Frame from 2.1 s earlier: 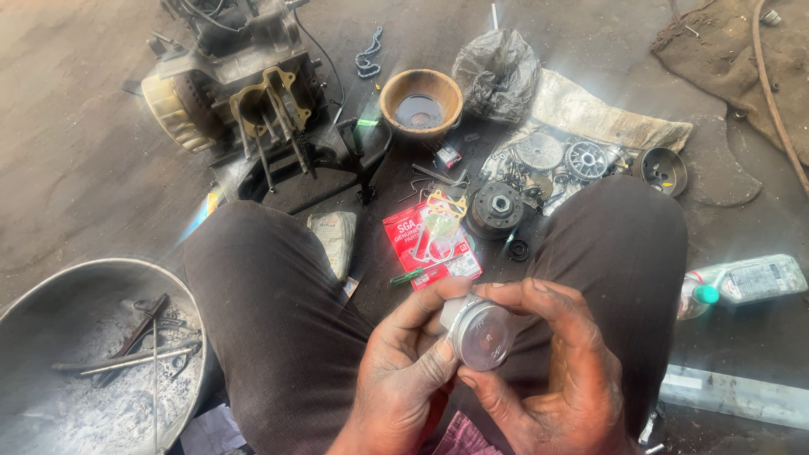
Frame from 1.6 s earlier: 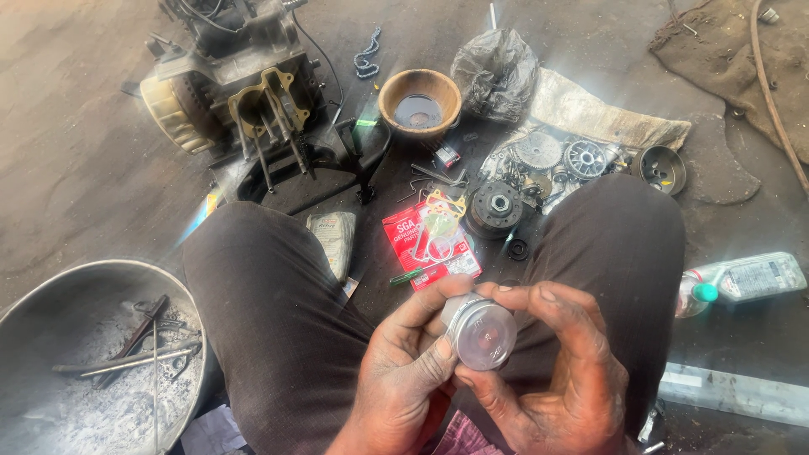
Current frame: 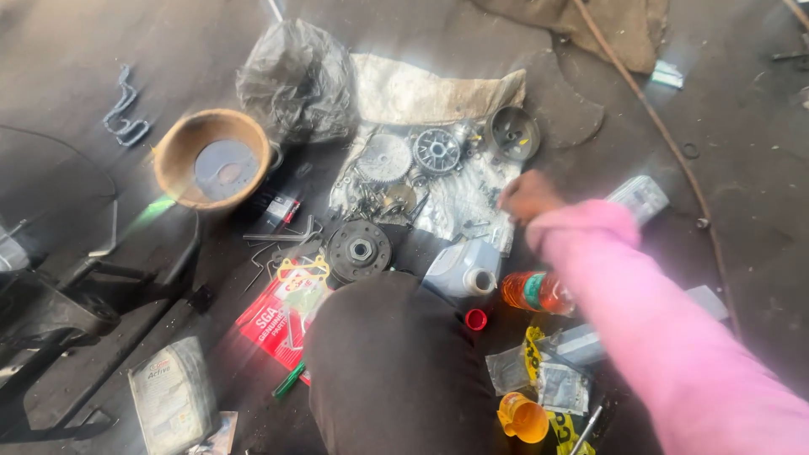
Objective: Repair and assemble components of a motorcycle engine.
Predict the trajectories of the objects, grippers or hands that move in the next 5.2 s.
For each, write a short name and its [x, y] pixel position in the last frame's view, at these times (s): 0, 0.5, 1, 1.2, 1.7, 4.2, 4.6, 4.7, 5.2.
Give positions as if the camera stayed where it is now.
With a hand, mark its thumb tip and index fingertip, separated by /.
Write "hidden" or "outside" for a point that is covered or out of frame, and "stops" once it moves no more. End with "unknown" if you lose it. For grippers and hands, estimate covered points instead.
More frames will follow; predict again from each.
steel piston pin: hidden hidden [553, 166] [525, 323] outside hidden outside outside outside
small clear plastic packet: hidden hidden [553, 166] [523, 327] outside hidden outside outside outside
right hand: [503, 203]/[501, 205] [501, 229]/[508, 228] [557, 146]/[563, 143] [551, 298]/[548, 274] outside unknown

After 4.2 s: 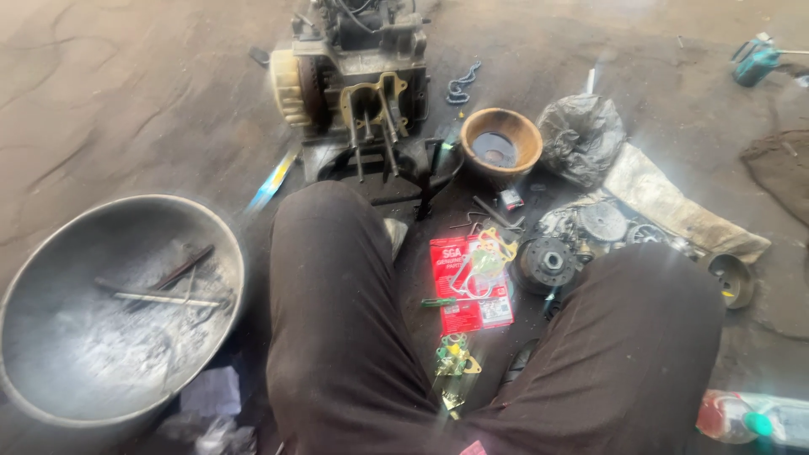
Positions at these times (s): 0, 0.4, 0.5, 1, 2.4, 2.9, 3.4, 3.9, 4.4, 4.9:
silver engine piston: hidden [510, 349] [477, 345] [450, 338] [466, 350] [443, 343] [449, 347] [438, 344] [447, 351] [426, 326]
steel piston pin: hidden [609, 359] [552, 347] [534, 336] hidden hidden hidden hidden hidden hidden
small clear plastic packet: hidden [607, 356] [550, 344] [529, 332] [515, 336] [488, 327] [490, 333] [481, 331] [477, 327] [473, 323]

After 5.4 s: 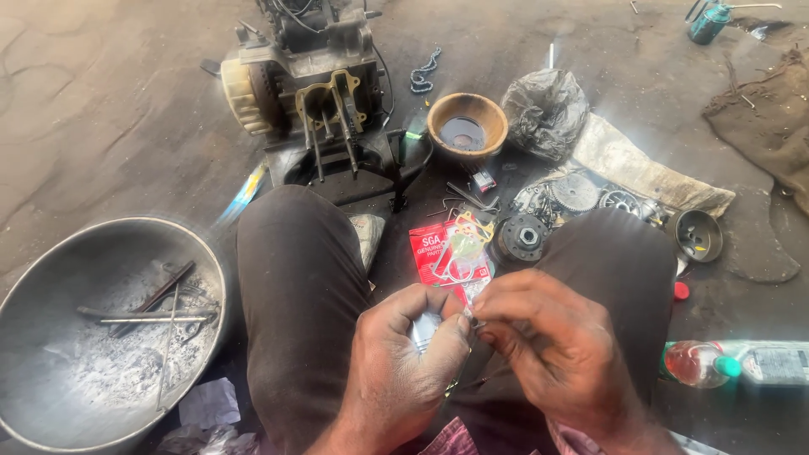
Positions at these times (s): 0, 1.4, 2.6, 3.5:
silver engine piston: [426, 331] [430, 341] [424, 389] [377, 367]
steel piston pin: hidden hidden [482, 344] [450, 348]
small clear plastic packet: [469, 312] [474, 330] [469, 343] [429, 351]
left hand: [463, 323]/[460, 328] [463, 335]/[455, 337] [440, 338]/[453, 333] [402, 348]/[415, 352]
right hand: [483, 325]/[483, 304] [485, 351]/[488, 338] [517, 344]/[517, 337] [455, 359]/[449, 337]

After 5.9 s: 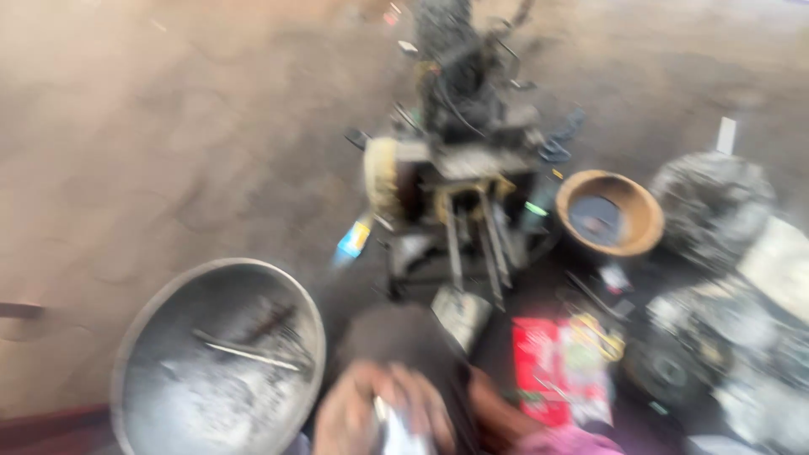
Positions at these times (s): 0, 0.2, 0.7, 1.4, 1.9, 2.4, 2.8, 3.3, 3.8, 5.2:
silver engine piston: [398, 432] [419, 390] [476, 400] outside [520, 439] [490, 388] [463, 343] [468, 335] [488, 378] [530, 416]
steel piston pin: hidden hidden hidden hidden hidden [598, 423] [594, 361] [560, 309] [578, 361] [559, 373]
left hand: [353, 394]/[393, 387] [377, 331]/[418, 336] [430, 331]/[479, 340] [436, 398]/[505, 384] [458, 398]/[525, 380] [451, 362]/[491, 342] [411, 322]/[463, 306] [410, 310]/[467, 295] [433, 351]/[490, 341] [500, 380]/[547, 399]
right hand: [452, 438]/[442, 434] [427, 374]/[409, 373] [461, 424]/[455, 395] outside outside/[572, 438] [547, 414]/[535, 371] [550, 352]/[538, 318] [517, 305]/[516, 274] [548, 395]/[527, 328] outside/[524, 385]

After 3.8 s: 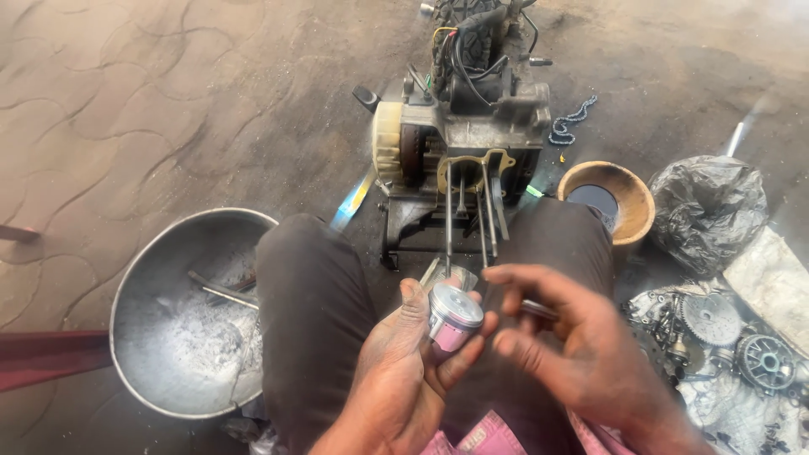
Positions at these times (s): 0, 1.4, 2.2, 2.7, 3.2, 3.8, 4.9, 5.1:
silver engine piston: [454, 316] [486, 351] [494, 355] [492, 354] [464, 340] [471, 341] stops
steel piston pin: [537, 310] [518, 318] [520, 323] hidden hidden hidden hidden hidden
left hand: [406, 285]/[461, 286] [462, 316]/[504, 341] [478, 330]/[505, 329] [485, 347]/[480, 315] [452, 357]/[469, 289] [463, 372]/[469, 293] [451, 358]/[465, 282] [453, 362]/[467, 282]
right hand: [505, 335]/[497, 276] [492, 392]/[485, 326] [500, 400]/[491, 321] [500, 398]/[490, 324] [482, 416]/[500, 315] [474, 389]/[506, 315] [464, 384]/[502, 310] [476, 380]/[498, 309]

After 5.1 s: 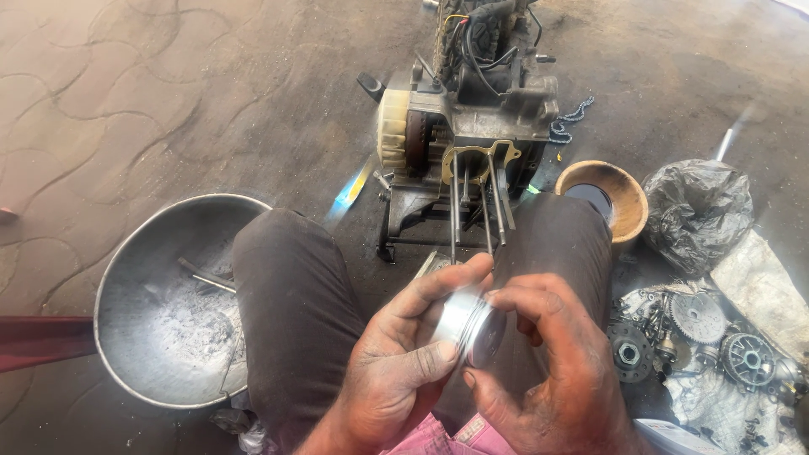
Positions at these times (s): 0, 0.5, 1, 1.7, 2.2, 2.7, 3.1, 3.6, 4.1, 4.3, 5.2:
silver engine piston: [469, 330] [461, 330] [467, 336] [461, 311] [450, 305] [459, 312] [467, 325] [486, 341] [485, 339] [485, 336] [480, 328]
steel piston pin: hidden hidden hidden [520, 303] [529, 302] [533, 306] [535, 319] [550, 339] [545, 338] [546, 337] hidden
left hand: [451, 348]/[465, 269] [437, 347]/[453, 270] [446, 352]/[462, 278] [447, 317]/[459, 265] [435, 296]/[450, 271] [452, 323]/[456, 271] [465, 359]/[469, 274] [486, 377]/[495, 288] [484, 373]/[490, 285] [481, 367]/[492, 286] [466, 352]/[481, 276]
right hand: [472, 368]/[497, 296] [456, 384]/[500, 299] [466, 375]/[500, 304] [473, 366]/[481, 278] [485, 345]/[493, 269] [489, 351]/[498, 275] [482, 386]/[495, 290] [485, 397]/[511, 306] [493, 398]/[498, 307] [490, 393]/[502, 302] [465, 360]/[510, 301]

